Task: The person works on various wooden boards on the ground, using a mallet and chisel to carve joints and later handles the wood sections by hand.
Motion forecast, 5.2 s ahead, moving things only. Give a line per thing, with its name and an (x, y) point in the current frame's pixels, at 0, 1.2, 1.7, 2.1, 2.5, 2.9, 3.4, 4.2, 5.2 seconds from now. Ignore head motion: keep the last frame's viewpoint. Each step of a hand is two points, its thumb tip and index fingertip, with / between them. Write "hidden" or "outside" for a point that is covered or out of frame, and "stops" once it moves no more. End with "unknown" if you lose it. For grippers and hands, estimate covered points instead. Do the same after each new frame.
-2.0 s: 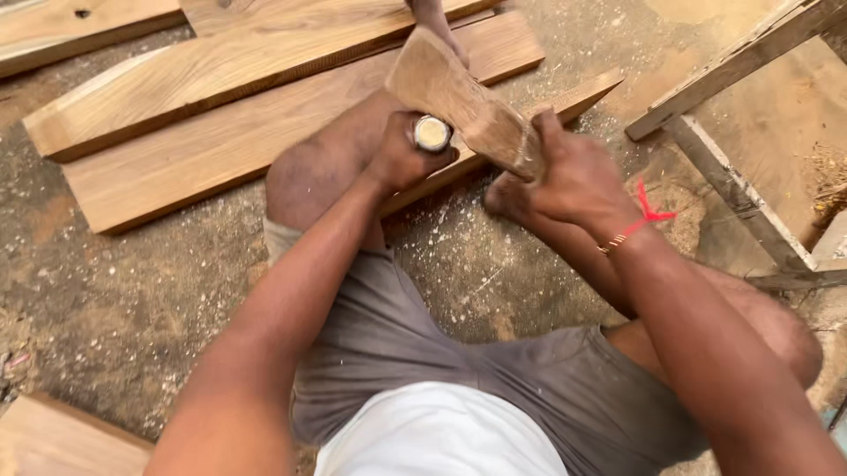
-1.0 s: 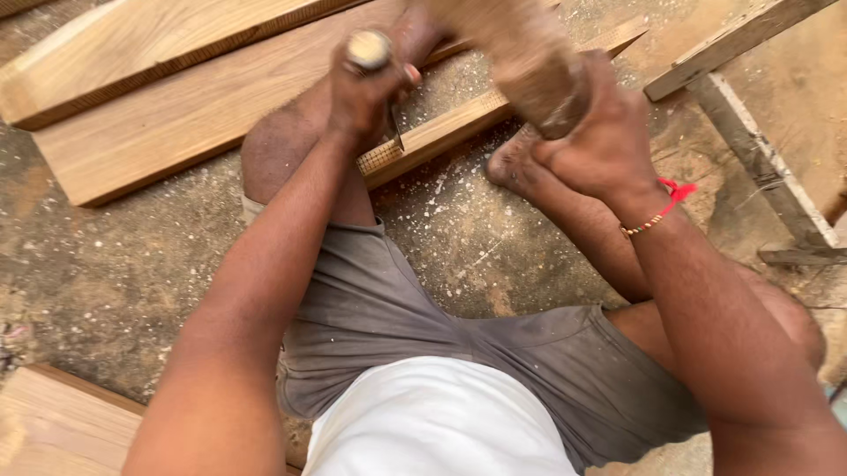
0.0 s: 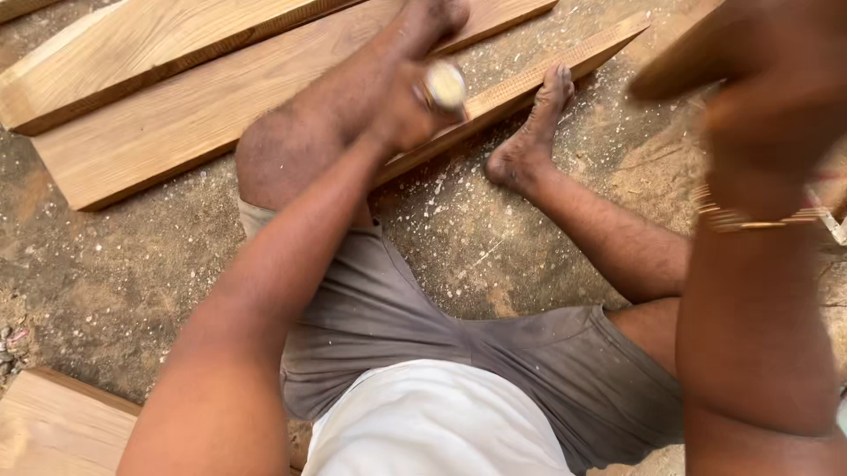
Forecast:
wooden mallet: (688, 59) (594, 64) (496, 87) (541, 79) (588, 69) (485, 84) (831, 11) (619, 83) (771, 72)
wooden-handled chisel: (439, 93) (401, 78) (416, 94) (427, 79) (412, 81) (424, 90) (435, 67) (456, 75) (489, 92)
left hand: (450, 86)/(444, 54) (441, 70)/(434, 59) (447, 92)/(443, 76) (473, 92)/(466, 72) (464, 83)/(453, 72) (459, 97)/(452, 70) (482, 84)/(475, 72) (483, 87)/(472, 66) (499, 74)/(491, 72)
right hand: (661, 61)/outside (585, 116)/(634, 66) (563, 140)/(573, 107) (744, 61)/outside (594, 138)/(636, 72) (568, 146)/(578, 82) (748, 40)/outside (534, 96)/(573, 61) (661, 88)/(721, 42)

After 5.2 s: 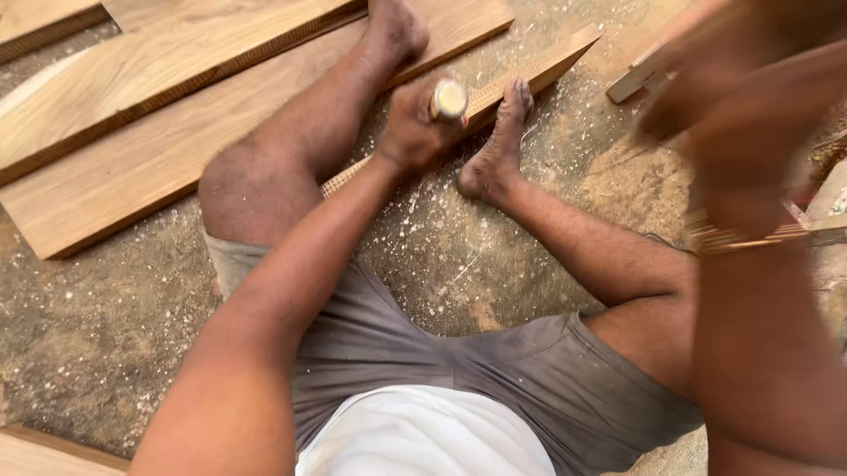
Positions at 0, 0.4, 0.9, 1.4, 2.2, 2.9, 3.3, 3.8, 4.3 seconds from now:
wooden mallet: (708, 73) (505, 76) (509, 89) (522, 157) (543, 79) (561, 63) (634, 74) (733, 89) (586, 75)
wooden-handled chisel: (443, 106) (396, 91) (416, 84) (389, 79) (410, 85) (409, 81) (416, 72) (455, 97) (404, 68)
left hand: (452, 88)/(444, 86) (430, 77)/(421, 72) (443, 101)/(437, 82) (433, 75)/(416, 55) (444, 83)/(426, 80) (442, 66)/(427, 43) (464, 85)/(443, 84) (466, 89)/(458, 85) (438, 55)/(429, 43)
right hand: (607, 94)/(660, 46) (555, 142)/(605, 64) (526, 135)/(552, 90) (513, 240)/(525, 200) (561, 154)/(581, 100) (581, 144)/(606, 77) (462, 130)/(510, 74) (518, 87)/(538, 83) (581, 141)/(622, 81)

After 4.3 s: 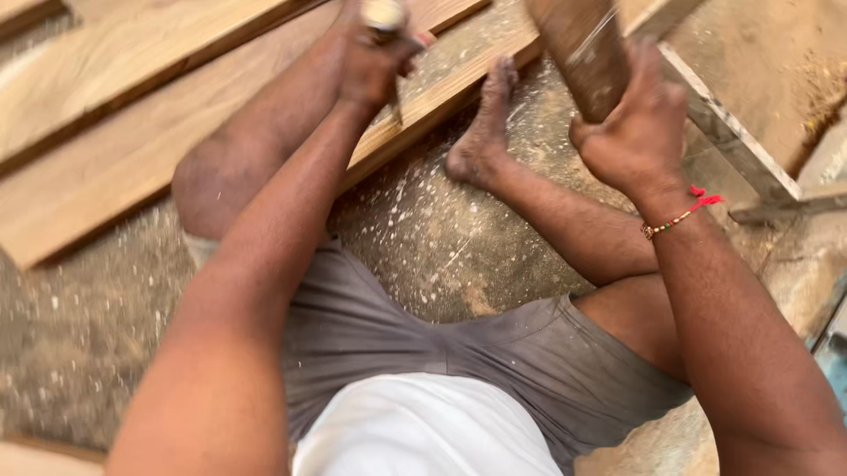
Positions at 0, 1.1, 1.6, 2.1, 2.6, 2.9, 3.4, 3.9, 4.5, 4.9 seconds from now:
wooden mallet: (582, 46) hidden (839, 6) (623, 32) (528, 62) (784, 68) (584, 36) (489, 57) (667, 31) outside
wooden-handled chisel: (388, 46) (428, 51) (433, 43) (402, 28) (421, 62) (455, 49) (396, 28) (425, 50) (441, 30) (460, 46)
left hand: (424, 30)/(413, 17) (457, 67)/(435, 51) (469, 52)/(456, 37) (447, 33)/(441, 27) (454, 65)/(441, 59) (477, 52)/(462, 30) (434, 26)/(413, 4) (470, 50)/(443, 9) (466, 43)/(450, 30) (464, 31)/(464, 18)
right hand: (579, 118)/(621, 51) (464, 84)/(502, 41) (445, 87)/(468, 65) (594, 111)/(651, 38) (582, 127)/(624, 47) (484, 77)/(509, 64) (575, 119)/(611, 60) (557, 137)/(568, 86) (472, 96)/(505, 20) (510, 64)/(536, 23)

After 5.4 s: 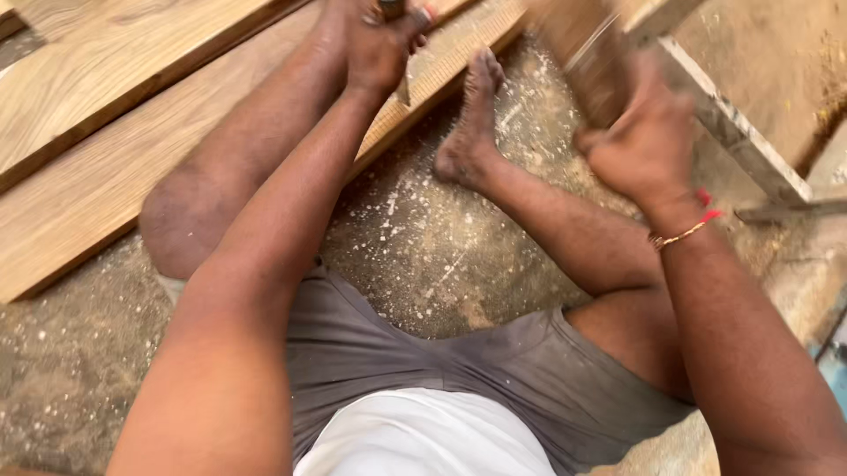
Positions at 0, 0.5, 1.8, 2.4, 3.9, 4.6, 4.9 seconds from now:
wooden mallet: (582, 46) (504, 51) (717, 11) (473, 227) (444, 332) stops
wooden-handled chisel: (392, 24) (423, 37) (422, 7) (353, 60) (510, 261) (546, 279) (546, 285)
wooden board with notched edge: (408, 106) (408, 106) (408, 106) (408, 106) (408, 106) (418, 92) (447, 81)
left hand: (442, 20)/(421, 17) (457, 47)/(438, 23) (461, 24)/(443, 13) (395, 61)/(378, 51) (530, 296)/(537, 259) (345, 145)/(337, 130) (404, 102)/(399, 109)
right hand: (626, 98)/(684, 2) (549, 136)/(566, 80) (455, 60)/(500, 26) (467, 301)/(476, 267) (446, 294)/(450, 268) (514, 285)/(489, 286) (512, 292)/(485, 293)

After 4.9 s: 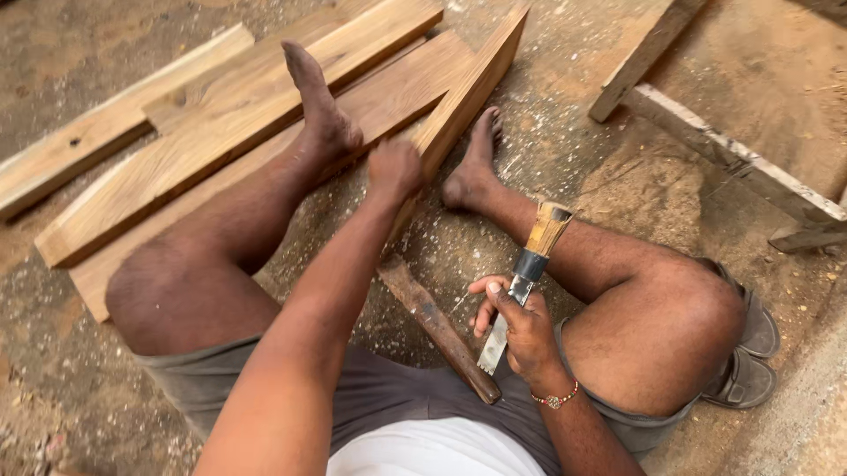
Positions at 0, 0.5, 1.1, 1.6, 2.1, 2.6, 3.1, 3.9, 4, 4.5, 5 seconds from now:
wooden-handled chisel: (525, 280) (499, 285) (484, 288) (451, 248) (460, 243) (466, 239) (483, 237) (505, 246) (509, 250) (513, 262) (483, 252)
wooden board with notched edge: (443, 132) (348, 61) (212, 175) (175, 181) stops
plain rectangular wooden board: (44, 471) (44, 471) (44, 471) outside outside (239, 465) (236, 468) (183, 366) (179, 358) (319, 243) (313, 221)
left hand: (412, 154)/(409, 160) (328, 54)/(315, 51) (124, 255)/(95, 240) outside (208, 453)/outside outside outside (184, 441)/(162, 445) (195, 403)/(179, 386) (244, 281)/(245, 279) (167, 275)/(164, 274)
right hand: (492, 286)/(472, 292) (461, 301)/(445, 306) (451, 303)/(436, 308) (427, 263)/(413, 272) (439, 259)/(424, 270) (447, 251)/(436, 265) (456, 247)/(447, 258) (472, 251)/(464, 260) (476, 251)/(467, 260) (475, 268)/(461, 269) (451, 261)/(437, 266)

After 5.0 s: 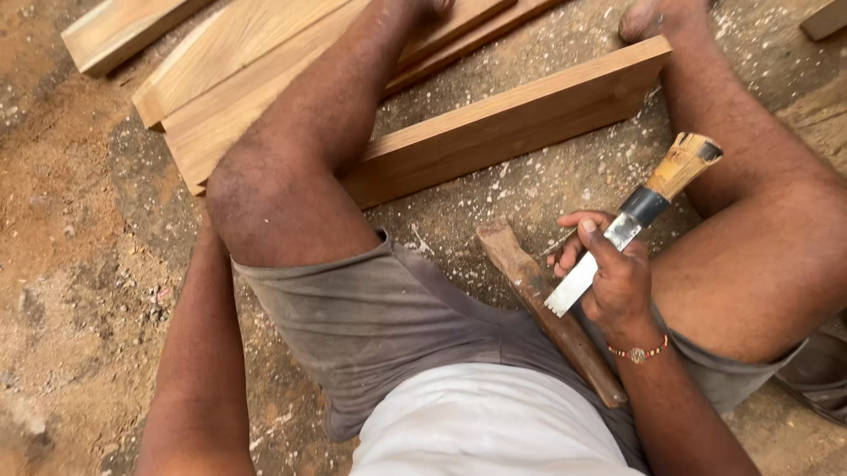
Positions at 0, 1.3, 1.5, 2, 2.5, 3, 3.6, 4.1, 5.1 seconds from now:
wooden mallet: (548, 312) (548, 312) (548, 312) (548, 312) (548, 312) (548, 312) (548, 312) (548, 312) (548, 270)
wooden-handled chisel: (633, 219) (634, 196) (634, 201) (621, 218) (626, 215) (616, 153) (529, 95) (463, 111) (441, 75)
plain rectangular wooden board: (443, 148) (361, 169) (380, 160) (426, 128) (425, 130) (453, 131) (453, 131) (376, 76) (376, 76)
left hand: (269, 170)/(266, 168) (325, 250)/(281, 176) (340, 256)/(302, 177) (318, 244)/(332, 207) (306, 201)/(321, 198) (347, 187)/(337, 187) (300, 237)/(290, 233) (281, 140)/(273, 86) (480, 91)/(456, 76)
right hand: (589, 222)/(567, 222) (602, 196)/(578, 200) (599, 201)/(579, 202) (588, 217)/(568, 217) (587, 217)/(567, 218) (569, 161)/(551, 162) (491, 119)/(478, 127) (434, 129)/(426, 129) (541, 271)/(552, 202)

